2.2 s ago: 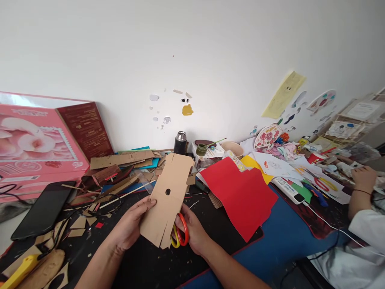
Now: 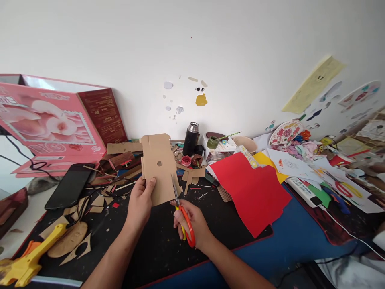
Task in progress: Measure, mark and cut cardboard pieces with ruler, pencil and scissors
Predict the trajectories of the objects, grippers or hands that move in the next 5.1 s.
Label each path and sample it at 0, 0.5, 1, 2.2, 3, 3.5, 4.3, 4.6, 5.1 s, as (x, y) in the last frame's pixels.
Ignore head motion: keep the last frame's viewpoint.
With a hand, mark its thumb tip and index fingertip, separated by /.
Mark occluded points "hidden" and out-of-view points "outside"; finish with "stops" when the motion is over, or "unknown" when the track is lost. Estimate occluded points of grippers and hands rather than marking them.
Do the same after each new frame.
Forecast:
brown cardboard piece with a hole: (159, 168) (162, 171) (158, 173) (160, 173) (161, 173) stops
left hand: (157, 176)/(155, 173) (160, 178)/(158, 174) (159, 176)/(157, 173) (161, 177)/(159, 176) (161, 177)/(160, 175) (164, 179)/(162, 176) stops
right hand: (172, 210)/(168, 206) (172, 206)/(171, 206) (170, 210)/(169, 208) (170, 212)/(172, 210) (174, 207)/(172, 199) (174, 210)/(173, 205) (167, 230)/(170, 212) (166, 221)/(171, 215) (173, 212)/(176, 216)

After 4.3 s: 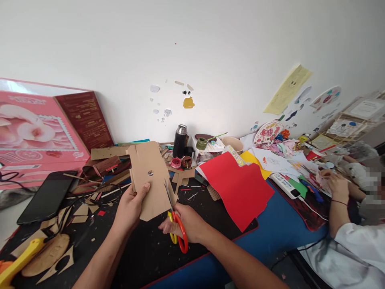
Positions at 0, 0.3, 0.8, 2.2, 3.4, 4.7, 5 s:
brown cardboard piece with a hole: (150, 178) (151, 179) (151, 178) (155, 180) (159, 181) (162, 184) (164, 183)
scissors with red and yellow handles: (174, 217) (174, 218) (177, 212) (178, 209) (182, 213) (182, 210) (182, 209)
left hand: (152, 182)/(149, 181) (152, 182)/(150, 182) (151, 183)/(150, 181) (155, 184)/(153, 184) (161, 186)/(157, 184) (164, 188)/(160, 189) (167, 187)/(162, 187)
right hand: (156, 233)/(160, 215) (155, 224)/(161, 218) (163, 215)/(166, 219) (167, 204)/(172, 216) (171, 213)/(166, 210) (172, 201)/(176, 214) (172, 202)/(176, 214)

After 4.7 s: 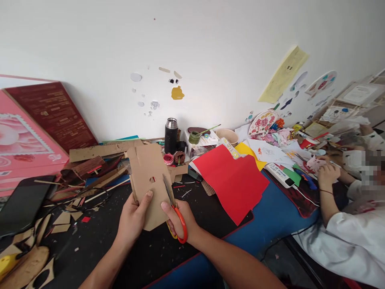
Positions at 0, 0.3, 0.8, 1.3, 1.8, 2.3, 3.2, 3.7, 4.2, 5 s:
brown cardboard piece with a hole: (152, 185) (154, 183) (147, 187) (134, 187) (119, 185) (148, 196) (158, 210) (143, 192) (127, 185) (137, 188)
scissors with red and yellow handles: (174, 210) (175, 208) (172, 211) (163, 209) (175, 208) (177, 200) (186, 194) (185, 198) (170, 219) (171, 223)
left hand: (152, 189)/(150, 189) (156, 188)/(152, 186) (146, 186)/(145, 183) (129, 183)/(128, 182) (116, 182)/(116, 179) (147, 189)/(146, 187) (161, 198)/(161, 195) (143, 188)/(142, 184) (125, 182)/(123, 178) (136, 184)/(133, 179)
right hand: (162, 202)/(168, 214) (163, 202)/(168, 214) (159, 210)/(165, 215) (149, 210)/(157, 214) (164, 204)/(164, 207) (163, 201)/(168, 201) (171, 194)/(176, 189) (176, 193)/(173, 192) (162, 224)/(151, 218) (164, 236)/(157, 225)

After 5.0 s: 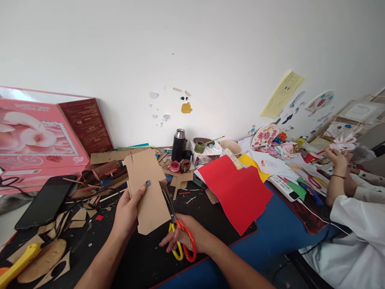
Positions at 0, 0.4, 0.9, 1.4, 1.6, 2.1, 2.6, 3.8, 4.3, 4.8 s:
brown cardboard piece with a hole: (148, 189) (149, 190) (158, 197) (159, 195) (160, 196) (161, 197) stops
scissors with red and yellow handles: (177, 225) (178, 223) (179, 218) (179, 214) (179, 214) (181, 214) (181, 214) (181, 215) (181, 215) (182, 218)
left hand: (148, 185)/(144, 182) (150, 185)/(145, 180) (158, 190)/(153, 184) (159, 190)/(153, 185) (161, 191)/(155, 187) (162, 192)/(155, 187) (160, 192)/(155, 187) (160, 191)/(156, 186) (161, 191)/(157, 187) (163, 192)/(158, 188)
right hand: (171, 234)/(163, 228) (169, 222)/(168, 228) (170, 213)/(164, 221) (169, 211)/(165, 217) (169, 209)/(166, 218) (171, 208)/(173, 221) (171, 208)/(174, 222) (170, 208)/(174, 222) (171, 208)/(171, 221) (169, 223)/(167, 219)

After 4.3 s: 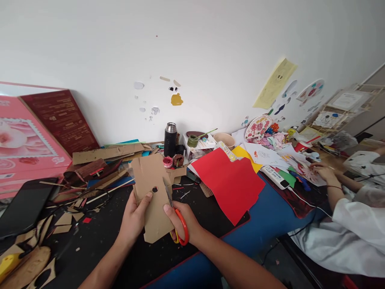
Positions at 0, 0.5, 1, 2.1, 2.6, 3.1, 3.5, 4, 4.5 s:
brown cardboard piece with a hole: (154, 196) (155, 197) (158, 199) (156, 197) (155, 196) (146, 209) (147, 211) (147, 211) (142, 212)
scissors with red and yellow handles: (174, 211) (176, 215) hidden (175, 207) (175, 206) (168, 217) (170, 216) (169, 216) (166, 217)
left hand: (152, 189)/(149, 184) (154, 190)/(149, 185) (157, 191)/(153, 186) (154, 191)/(150, 187) (152, 190)/(149, 184) (139, 183)/(137, 184) (139, 184)/(138, 184) (139, 184)/(138, 184) (134, 183)/(133, 183)
right hand: (164, 205)/(165, 218) (161, 221)/(160, 216) unknown

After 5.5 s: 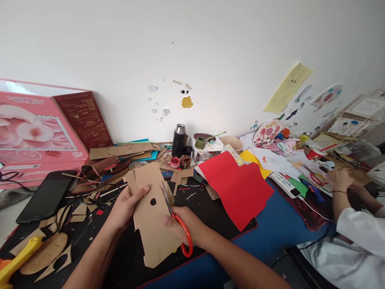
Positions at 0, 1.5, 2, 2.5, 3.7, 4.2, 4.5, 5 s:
brown cardboard piece with a hole: (153, 211) (143, 237) (146, 222) (165, 201) (126, 173) (126, 174) (122, 171) (133, 166)
scissors with red and yellow handles: hidden (197, 197) (198, 197) (206, 186) (174, 220) (173, 226) (169, 230) (164, 226)
left hand: (153, 187)/(148, 184) (157, 208)/(161, 205) unknown

